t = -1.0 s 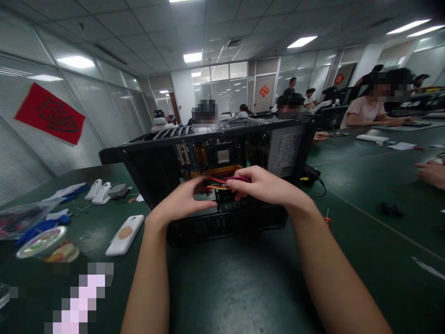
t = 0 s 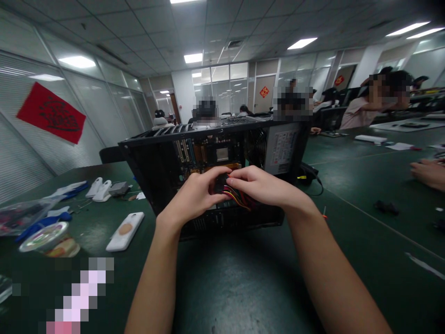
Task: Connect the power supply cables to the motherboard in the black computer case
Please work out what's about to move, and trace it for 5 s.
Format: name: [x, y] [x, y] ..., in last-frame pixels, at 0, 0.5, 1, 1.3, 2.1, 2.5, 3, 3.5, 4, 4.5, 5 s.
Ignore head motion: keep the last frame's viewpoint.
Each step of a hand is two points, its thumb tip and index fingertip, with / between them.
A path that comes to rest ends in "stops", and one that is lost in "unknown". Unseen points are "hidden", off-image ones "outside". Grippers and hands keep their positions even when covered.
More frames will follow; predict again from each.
multicolored power cable bundle with connector: [230, 192] [230, 193] [224, 185] [224, 184] [228, 182] [232, 177] [234, 181] [225, 184] [228, 192] stops
left hand: [229, 197]/[231, 172] [229, 197]/[233, 172] [219, 195]/[224, 179] [221, 193]/[225, 178] [234, 199]/[227, 167] [235, 187]/[228, 160] [223, 173]/[227, 158] [214, 174]/[215, 168] [220, 183]/[222, 180] [219, 184]/[222, 183] [218, 184]/[219, 183]
right hand: [226, 183]/[223, 193] [224, 184]/[225, 195] [219, 193]/[221, 198] [221, 192]/[216, 195] [222, 191]/[226, 193] [224, 180]/[226, 183] [223, 166]/[221, 167] [232, 172]/[221, 159] [241, 181]/[237, 177] [238, 184]/[236, 182] [235, 187]/[233, 186]

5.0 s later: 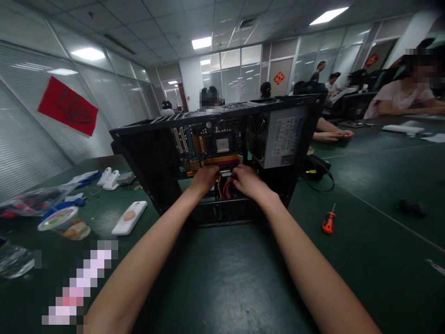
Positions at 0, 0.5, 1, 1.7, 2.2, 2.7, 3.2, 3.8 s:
black computer case: [219, 164] [219, 164] [219, 164] [219, 164] [219, 164] [219, 164] [219, 164] [221, 186]
left hand: [218, 176]/[219, 175] [222, 178]/[219, 182] [220, 178]/[218, 181] [221, 173]/[217, 177] [221, 173]/[217, 177] [219, 172]/[216, 177] [213, 190]/[210, 198] [194, 167]/[197, 175]
right hand: [235, 180]/[233, 178] [230, 175]/[227, 174] [230, 174]/[226, 173] [230, 174]/[229, 172] [233, 172]/[232, 174] [232, 170]/[231, 172] [252, 201]/[260, 201] [203, 226]/[206, 218]

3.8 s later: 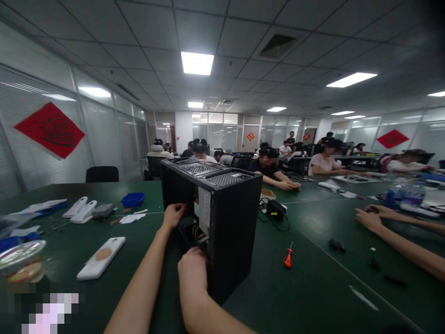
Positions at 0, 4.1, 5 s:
black computer case: [207, 223] [193, 207] [199, 209]
left hand: [185, 204]/[186, 212] [183, 216]/[179, 216] [198, 242]/[191, 230]
right hand: [189, 262]/[192, 255] [207, 246]/[205, 233] [225, 241]/[234, 239]

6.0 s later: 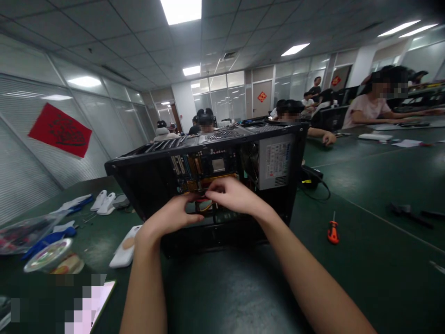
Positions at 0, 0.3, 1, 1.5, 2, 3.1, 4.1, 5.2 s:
multicolored power cable bundle with connector: [204, 201] [194, 213] [229, 209] [230, 204] [227, 205] [231, 201] [229, 204] [232, 205]
left hand: [204, 216]/[207, 202] [204, 206]/[202, 205] [212, 203]/[213, 183] [211, 194]/[211, 178] [210, 194]/[210, 179] [216, 197]/[219, 193] [214, 197]/[217, 196] [216, 195]/[216, 193]
right hand: [207, 196]/[206, 199] [208, 208]/[215, 212] [214, 195]/[211, 200] [215, 182]/[223, 198] [213, 183]/[221, 198] [234, 194]/[230, 193] [227, 200]/[226, 198] [232, 197]/[229, 197]

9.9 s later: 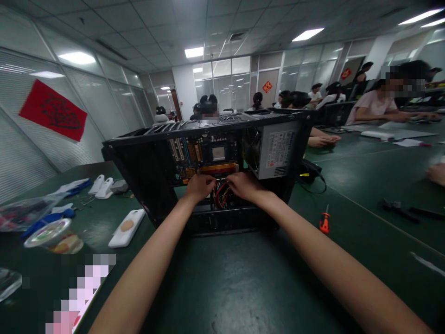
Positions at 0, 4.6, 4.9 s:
black computer case: [213, 173] [212, 184] [213, 171]
left hand: [214, 182]/[216, 181] [189, 187]/[189, 183] [208, 201]/[194, 200]
right hand: [228, 182]/[227, 184] [200, 231]/[198, 218] [240, 204]/[253, 200]

